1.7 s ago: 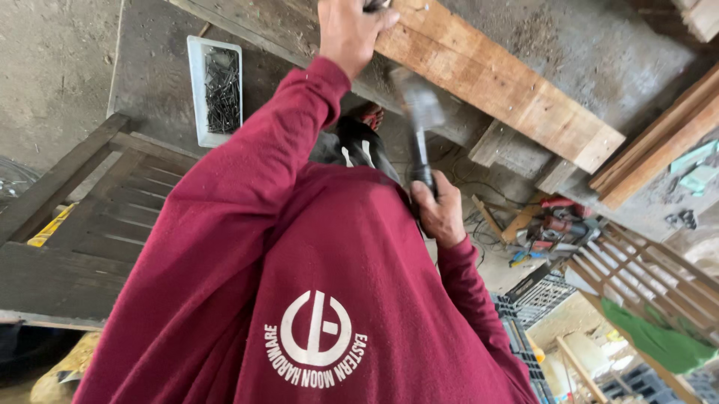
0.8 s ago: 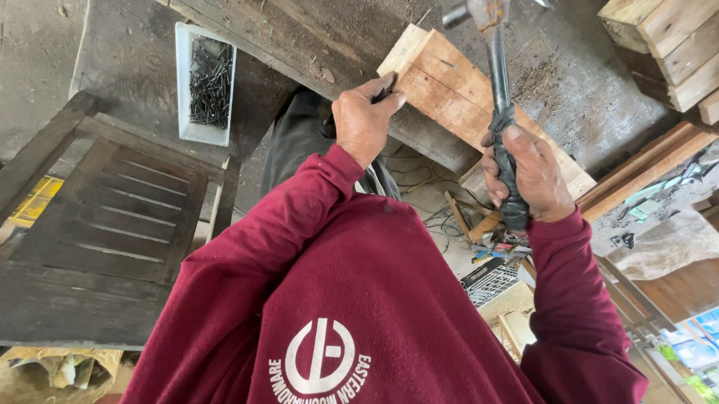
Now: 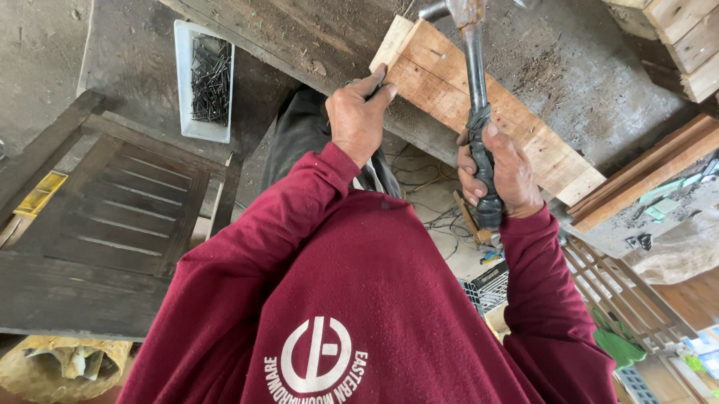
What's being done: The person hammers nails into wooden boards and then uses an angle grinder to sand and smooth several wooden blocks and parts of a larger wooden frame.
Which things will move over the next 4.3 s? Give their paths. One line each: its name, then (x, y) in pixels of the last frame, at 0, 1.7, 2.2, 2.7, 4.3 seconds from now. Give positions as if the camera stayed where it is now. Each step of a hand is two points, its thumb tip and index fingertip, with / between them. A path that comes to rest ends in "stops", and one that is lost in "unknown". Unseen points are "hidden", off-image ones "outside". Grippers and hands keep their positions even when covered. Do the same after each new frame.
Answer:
claw hammer with taped grip: (477, 92) (384, 106) (376, 97) (376, 97) (370, 121)
wooden board assembly with three blocks: (477, 103) hidden (500, 109) (488, 104) (488, 130)
right hand: (496, 122)/(463, 141) (395, 131)/(423, 104) (399, 81)/(395, 69) (401, 75)/(391, 63) (390, 148)/(404, 126)

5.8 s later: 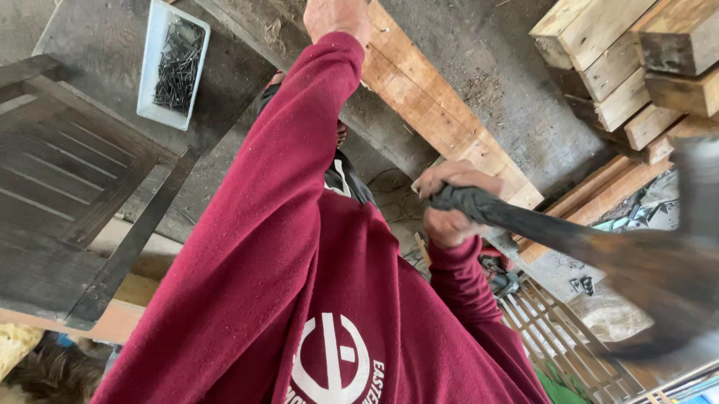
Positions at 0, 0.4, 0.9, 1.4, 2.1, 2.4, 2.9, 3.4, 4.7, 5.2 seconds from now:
claw hammer with taped grip: (584, 245) (574, 246) (597, 293) (607, 289) (430, 102) (385, 102) (387, 107) (379, 108) (404, 125) (411, 131)
wooden board assembly with three blocks: hidden (442, 105) (435, 102) (432, 94) (454, 111) (454, 111) (454, 111) (454, 111) hidden (440, 88)
handful of nails: hidden hidden hidden hidden hidden outside (343, 27) (366, 5) hidden hidden
right hand: (448, 208)/(453, 170) (458, 220)/(468, 182) (491, 241)/(489, 193) (484, 247)/(493, 196) (399, 156)/(396, 156) (375, 153)/(380, 153) (368, 155)/(365, 162) (357, 149)/(352, 156) (361, 153)/(360, 155) (381, 149)/(373, 144)

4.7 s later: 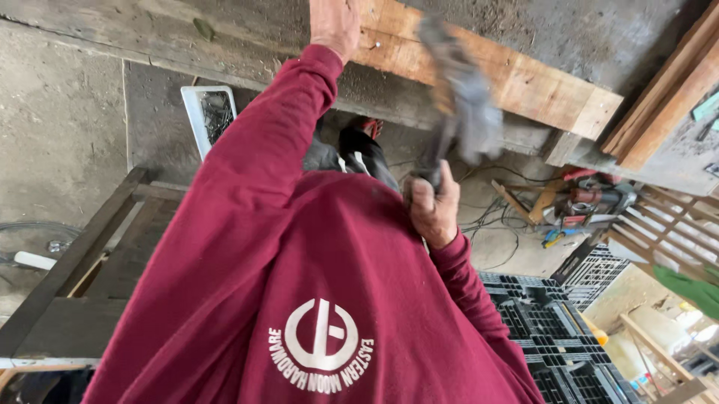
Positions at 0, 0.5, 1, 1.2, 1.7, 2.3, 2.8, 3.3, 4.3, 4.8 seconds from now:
claw hammer with taped grip: (447, 126) (459, 139) (424, 129) (519, 148) (486, 97) (409, 131) (383, 141) (360, 111) (338, 100) (406, 104)
wooden board assembly with three blocks: hidden (473, 66) (476, 67) (475, 58) (468, 52) (474, 81) (476, 89) stops
handful of nails: hidden hidden hidden hidden hidden hidden outside (326, 97) (287, 107) (250, 137)
right hand: (415, 171)/(415, 170) (432, 170)/(423, 163) (430, 167)/(424, 167) (501, 201)/(483, 176) (450, 174)/(446, 167) (407, 169)/(408, 175) (417, 179)/(428, 165) (405, 150)/(412, 126) (376, 150)/(370, 141) (237, 140)/(218, 127)

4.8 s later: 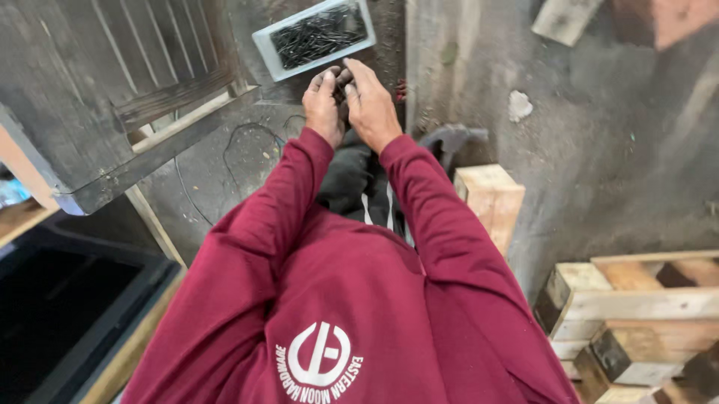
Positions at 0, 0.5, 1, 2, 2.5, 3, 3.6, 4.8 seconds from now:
handful of nails: (340, 88) (385, 42) hidden hidden hidden hidden hidden hidden
weathered gray plank: (565, 18) (565, 18) outside outside stops
reddish-brown wooden block: (668, 18) (668, 18) outside (619, 22) (629, 7) (603, 17) stops
pale tan wooden block: hidden outside outside outside (619, 21) (662, 61) stops
left hand: (327, 70)/(335, 66) (386, 33)/(380, 13) outside (555, 101)/(650, 32) (575, 77)/outside outside (653, 67)/outside unknown
right hand: (351, 88)/(349, 60) (395, 56)/(393, 34) outside outside (586, 70)/outside outside outside outside

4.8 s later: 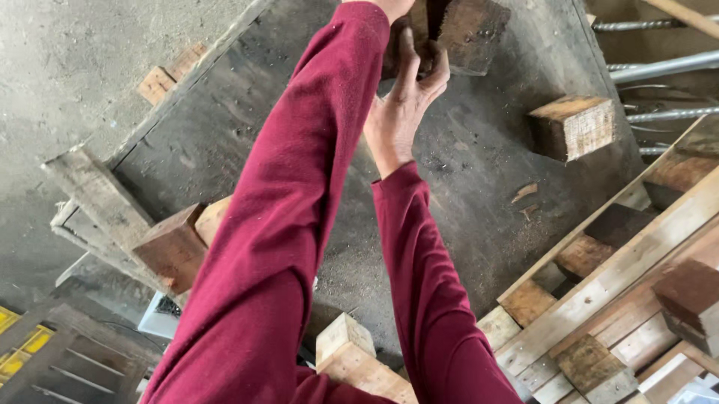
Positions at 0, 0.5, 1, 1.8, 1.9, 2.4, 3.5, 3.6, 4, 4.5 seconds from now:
weathered light brown wooden block: hidden (355, 113) (162, 211) (148, 255) (181, 266) (181, 266) (181, 266) (181, 266) hidden hidden
brown stained wooden block: (427, 39) (378, 205) (267, 212) (221, 212) (221, 212) (221, 212) (221, 212) (221, 212) hidden hidden
dark gray-brown wooden block: (472, 35) (472, 35) (472, 35) (472, 35) (472, 35) (472, 35) (498, 93) (500, 98) (331, 260) (257, 227)
dark wooden block with pale sides: (571, 127) (571, 127) (571, 127) (571, 127) (571, 127) (571, 127) (527, 77) (513, 109) (380, 234) (318, 203)
right hand: (359, 70)/(408, 35) (375, 240)/(404, 216) (280, 261)/(295, 231) (248, 269)/(238, 241) (302, 253)/(297, 235) (514, 155)/(529, 139) (561, 110)/(651, 56) (536, 151)/(607, 106) (384, 308)/(404, 271) (313, 258)/(272, 240)

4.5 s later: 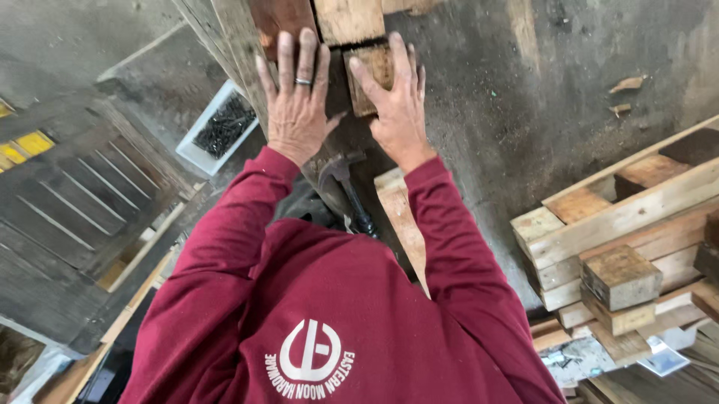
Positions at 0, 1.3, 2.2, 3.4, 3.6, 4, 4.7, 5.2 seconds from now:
claw hammer with taped grip: (352, 199) (352, 199) (352, 199) (352, 199) (352, 199) (352, 199) (398, 199) (519, 307)
wooden board assembly with three blocks: (407, 230) (443, 193) (473, 185) (460, 191) (462, 208) (472, 212) stops
left hand: (345, 119)/(321, 43) (465, 237)/(506, 228) unknown
right hand: (380, 103)/(351, 59) (464, 290)/(470, 281) (503, 283)/(526, 296) (472, 264)/(502, 280) (473, 270)/(503, 283) (424, 230)/(443, 217) (442, 285)/(464, 266) (519, 335)/(530, 339)

